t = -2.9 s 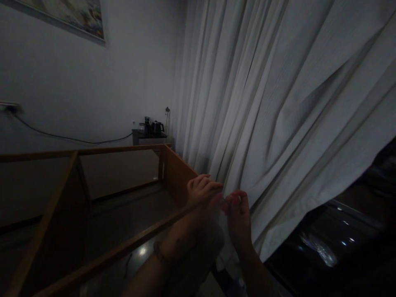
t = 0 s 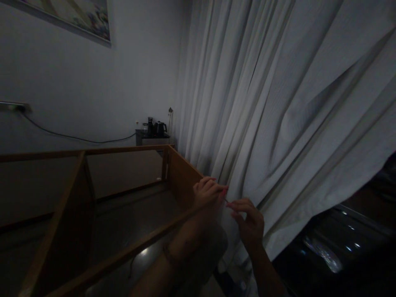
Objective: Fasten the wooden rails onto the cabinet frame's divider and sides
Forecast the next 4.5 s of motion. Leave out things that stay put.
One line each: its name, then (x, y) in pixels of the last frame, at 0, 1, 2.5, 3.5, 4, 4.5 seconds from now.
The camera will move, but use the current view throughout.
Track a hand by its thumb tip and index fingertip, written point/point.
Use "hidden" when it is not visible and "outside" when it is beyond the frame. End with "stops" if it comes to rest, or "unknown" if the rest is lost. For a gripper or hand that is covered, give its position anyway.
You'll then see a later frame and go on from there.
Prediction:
right hand: (230, 212)/(230, 209) (237, 209)/(235, 202) (232, 216)/(226, 209) (239, 206)/(237, 204) (235, 209)/(233, 211) (234, 207)/(233, 220)

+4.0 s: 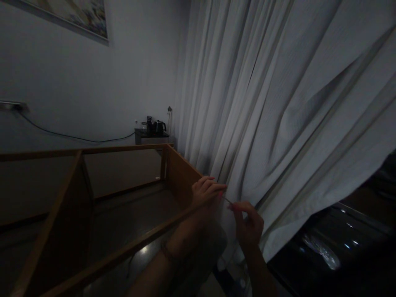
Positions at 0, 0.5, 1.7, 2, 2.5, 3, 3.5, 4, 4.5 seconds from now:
left hand: (221, 191)/(225, 188) (219, 193)/(221, 191) (216, 193)/(220, 190) (217, 192)/(220, 189) (226, 200)/(224, 188) (225, 195)/(223, 197) stops
right hand: (233, 207)/(231, 209) (232, 205)/(231, 218) (232, 215)/(229, 209) (234, 209)/(230, 211) (240, 198)/(229, 190) (241, 196)/(230, 187) (237, 207)/(234, 202) (235, 207)/(236, 216) (236, 213)/(229, 206)

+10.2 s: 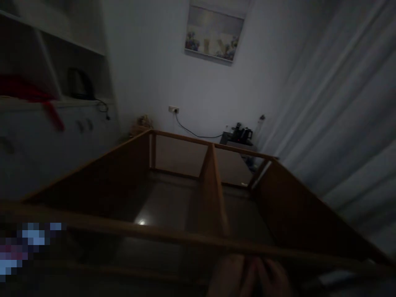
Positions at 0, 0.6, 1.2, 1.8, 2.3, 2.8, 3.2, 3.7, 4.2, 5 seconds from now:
left hand: (250, 269)/(252, 260) (254, 272)/(253, 278) (346, 293)/(316, 252) outside/(390, 266) (395, 274)/(383, 268) outside outside outside/(391, 278) (391, 267)/(390, 276) (395, 284)/(385, 281)
right hand: (256, 253)/(254, 258) (256, 251)/(253, 252) outside outside outside outside outside outside outside outside

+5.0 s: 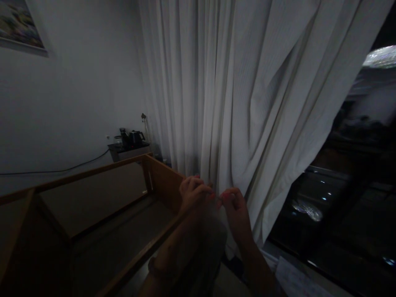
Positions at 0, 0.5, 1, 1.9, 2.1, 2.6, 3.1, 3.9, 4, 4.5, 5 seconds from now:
right hand: (224, 193)/(223, 198) (220, 202)/(219, 199) (220, 197)/(218, 207) (217, 203)/(212, 205) (222, 192)/(210, 202) (226, 205)/(223, 196) (224, 198)/(222, 199) (222, 210)/(216, 202) (222, 209)/(215, 202) (218, 204)/(216, 206) (222, 204)/(217, 193)

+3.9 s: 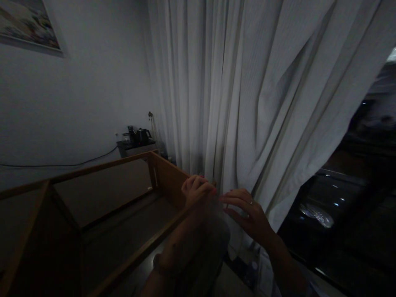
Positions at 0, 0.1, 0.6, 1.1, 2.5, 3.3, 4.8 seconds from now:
left hand: (213, 190)/(213, 195) (214, 189)/(213, 195) (213, 191)/(216, 188) (213, 191)/(213, 193) stops
right hand: (226, 209)/(220, 201) (225, 208)/(219, 201) (222, 204)/(220, 205) (226, 204)/(221, 192) (221, 206)/(223, 205) (229, 205)/(227, 196) (223, 204)/(220, 203)

